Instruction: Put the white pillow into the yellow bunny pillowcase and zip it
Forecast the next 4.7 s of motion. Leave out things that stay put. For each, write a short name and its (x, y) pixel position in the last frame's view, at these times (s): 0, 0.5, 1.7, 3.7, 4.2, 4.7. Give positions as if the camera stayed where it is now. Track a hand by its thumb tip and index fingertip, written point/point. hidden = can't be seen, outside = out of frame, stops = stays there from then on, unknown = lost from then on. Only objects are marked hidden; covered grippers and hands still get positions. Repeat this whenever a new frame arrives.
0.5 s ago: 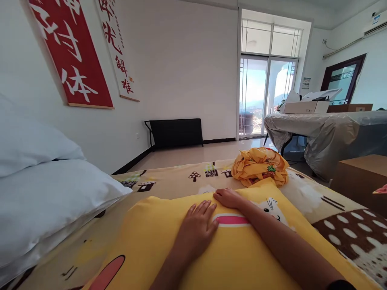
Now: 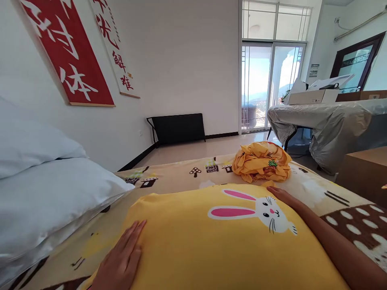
pillow in yellow bunny pillowcase: (215, 240) (215, 240) (216, 253) (201, 249) (207, 256) (211, 283)
left hand: (137, 245)/(142, 224) (194, 181)/(194, 182) (154, 205)/(155, 199) unknown
right hand: (268, 187)/(266, 192) (223, 173)/(226, 174) (277, 176)/(274, 177) (332, 259)/(314, 233) outside (244, 229)/(237, 210)

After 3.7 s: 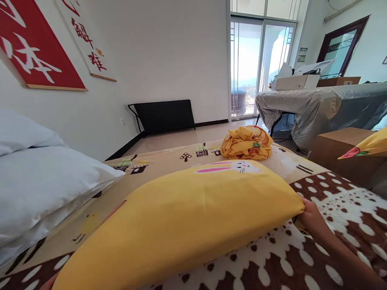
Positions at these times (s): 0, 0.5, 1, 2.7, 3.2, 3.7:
pillow in yellow bunny pillowcase: (190, 216) (198, 223) (198, 232) (199, 204) (201, 204) (196, 189)
right hand: (289, 209)/(280, 194) (333, 239)/(331, 238) (223, 192)/(219, 180) unknown

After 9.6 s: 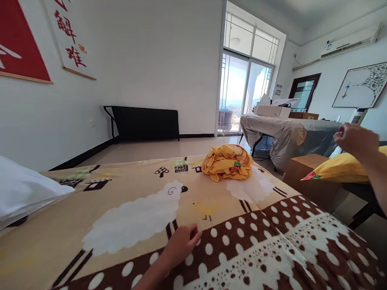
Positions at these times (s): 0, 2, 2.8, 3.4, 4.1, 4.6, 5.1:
empty yellow pillowcase with carrot print: hidden (218, 160) (182, 193) (190, 240) (140, 239) (139, 255) (149, 237)
left hand: (200, 231)/(194, 242) (199, 249)/(200, 247) (185, 230)/(174, 197) (171, 231)/(168, 226) (36, 217)/(26, 226) (191, 257)/(183, 264) (176, 244)/(184, 223)

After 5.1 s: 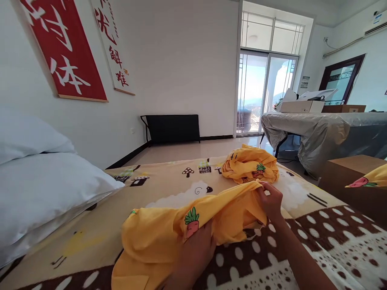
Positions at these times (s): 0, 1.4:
empty yellow pillowcase with carrot print: (184, 230) (195, 222)
left hand: (208, 240)/(213, 220) (208, 222)/(210, 222)
right hand: (256, 185)/(254, 189) (272, 189)/(271, 194)

